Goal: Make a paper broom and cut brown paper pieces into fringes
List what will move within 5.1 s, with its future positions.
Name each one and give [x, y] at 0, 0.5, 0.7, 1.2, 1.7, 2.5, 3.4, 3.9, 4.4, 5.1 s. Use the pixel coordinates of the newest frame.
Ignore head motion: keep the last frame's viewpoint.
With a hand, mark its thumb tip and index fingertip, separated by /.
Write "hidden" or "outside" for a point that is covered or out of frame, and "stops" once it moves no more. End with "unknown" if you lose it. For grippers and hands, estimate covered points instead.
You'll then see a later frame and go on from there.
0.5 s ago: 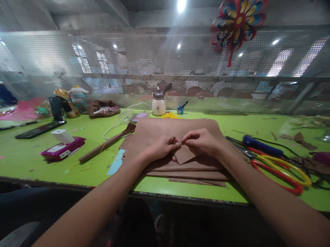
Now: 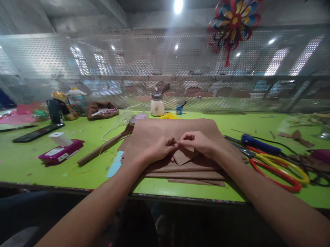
left hand: [182, 146]/[179, 151] [183, 145]/[176, 152] [182, 145]/[176, 151] [181, 144]/[174, 150] [179, 148]/[175, 151] [180, 146]/[175, 149] [178, 147]/[179, 148] [178, 140]/[176, 143] [176, 148]/[174, 151] [174, 149]/[173, 154]
right hand: [182, 143]/[182, 144] [182, 143]/[183, 145] [183, 141]/[187, 143] [181, 143]/[181, 142] [184, 139]/[186, 142] [180, 142]/[184, 145] [186, 147]/[180, 145] [182, 149]/[182, 152] [185, 149]/[183, 151] [187, 150]/[188, 153]

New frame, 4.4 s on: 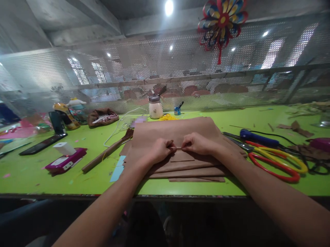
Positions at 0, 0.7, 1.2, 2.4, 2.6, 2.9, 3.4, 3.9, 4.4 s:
left hand: [175, 149]/[174, 152] [174, 150]/[173, 155] [179, 144]/[172, 151] [182, 151]/[180, 153] [182, 151]/[180, 153] [181, 150]/[178, 153] [181, 151]/[177, 154] [181, 150]/[174, 153] [179, 148]/[176, 153]
right hand: [184, 149]/[182, 151] [187, 150]/[188, 152] [189, 150]/[190, 152] [185, 148]/[187, 154] [184, 149]/[187, 154] [185, 148]/[187, 152] [183, 149]/[185, 152] [186, 146]/[192, 151] [190, 148]/[181, 143]

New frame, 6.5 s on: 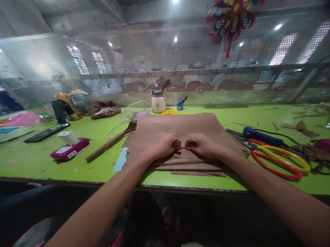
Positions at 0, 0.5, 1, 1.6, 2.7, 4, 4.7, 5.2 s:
bunch of narrow brown paper strips: [176, 143] [177, 142] [178, 142] [174, 138] [172, 138] [167, 130] [173, 140] [174, 142]
left hand: [179, 147]/[178, 151] [180, 147]/[176, 152] [183, 145]/[179, 151] [185, 143]/[179, 149] [184, 144]/[178, 149] [180, 135]/[180, 136] [179, 147]/[179, 148] [179, 148]/[178, 150]
right hand: [188, 146]/[187, 149] [194, 147]/[194, 153] [194, 148]/[195, 151] [192, 141]/[193, 148] [190, 139]/[192, 143] [186, 143]/[189, 149] [188, 146]/[186, 150] [190, 147]/[190, 150]

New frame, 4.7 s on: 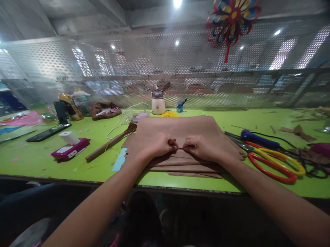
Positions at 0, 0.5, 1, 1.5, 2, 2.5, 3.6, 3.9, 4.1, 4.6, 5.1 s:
small folded brown paper piece: [181, 152] [181, 152] [180, 153] [178, 153] [178, 153] [180, 153] [184, 147] [188, 143] [185, 139] [180, 151] [182, 153]
bunch of narrow brown paper strips: [172, 141] [172, 143] [171, 145] [171, 139] [170, 139] [169, 138] [167, 137] [167, 135] [170, 140] [171, 138] [174, 144]
left hand: [177, 149]/[177, 150] [177, 149]/[176, 152] [172, 149]/[172, 152] [180, 145]/[173, 150] [181, 146]/[174, 149] [181, 148]/[177, 148] [178, 145]/[173, 147] [178, 144]/[177, 145] [181, 150]/[183, 150] [181, 141]/[178, 145] [180, 150]/[176, 153]
right hand: [186, 148]/[184, 151] [188, 149]/[188, 152] [190, 151]/[189, 154] [189, 144]/[189, 150] [188, 144]/[189, 150] [187, 145]/[183, 140] [191, 136]/[192, 143] [189, 146]/[183, 136] [190, 145]/[183, 144] [184, 148]/[184, 154] [182, 148]/[183, 152]

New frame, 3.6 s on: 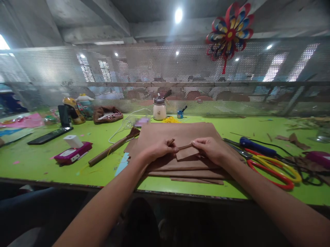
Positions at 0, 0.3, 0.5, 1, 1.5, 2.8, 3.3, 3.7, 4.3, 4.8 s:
small folded brown paper piece: [187, 152] [191, 149] [188, 144] [183, 157] [184, 158] [186, 158] [185, 158] [183, 157] [179, 158] [184, 157]
bunch of narrow brown paper strips: [171, 142] [171, 141] [174, 145] [174, 144] [177, 149] [177, 151] [177, 152] [177, 152] [173, 144] [174, 144]
left hand: [181, 151]/[176, 153] [182, 149]/[180, 150] [185, 155]/[186, 155] [184, 147]/[180, 150] [183, 155]/[179, 158] [179, 156]/[178, 159] [180, 157]/[176, 158] [178, 156]/[177, 156] [183, 151]/[176, 156] [185, 151]/[183, 154]
right hand: [194, 142]/[194, 149] [192, 152]/[186, 142] [193, 151]/[186, 149] [187, 153]/[187, 159] [185, 153]/[185, 157] unknown

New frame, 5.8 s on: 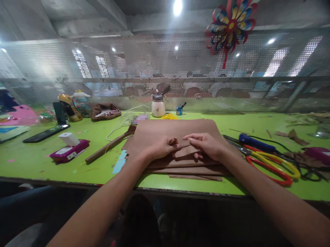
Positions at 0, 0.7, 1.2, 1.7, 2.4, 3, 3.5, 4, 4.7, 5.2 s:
small folded brown paper piece: [186, 151] [186, 144] [182, 154] [181, 154] [182, 155] [183, 156] [181, 156] [180, 154] [186, 151] [185, 152]
bunch of narrow brown paper strips: [173, 141] [167, 135] [170, 139] [170, 142] hidden hidden [174, 144] stops
left hand: [184, 147]/[178, 151] [179, 139]/[178, 142] [181, 148]/[178, 147] [178, 151]/[176, 151] [177, 152]/[175, 156] [177, 152]/[174, 156] [182, 150]/[174, 155] [184, 150]/[175, 154] [185, 147]/[181, 156] [185, 147]/[180, 155]
right hand: [190, 140]/[185, 141] [189, 146]/[183, 144] [186, 152]/[185, 156] [185, 153]/[185, 155] [186, 154]/[188, 158] [191, 156]/[192, 158] [188, 153]/[188, 156] [187, 150]/[185, 151] [189, 144]/[191, 148] [187, 146]/[190, 150]

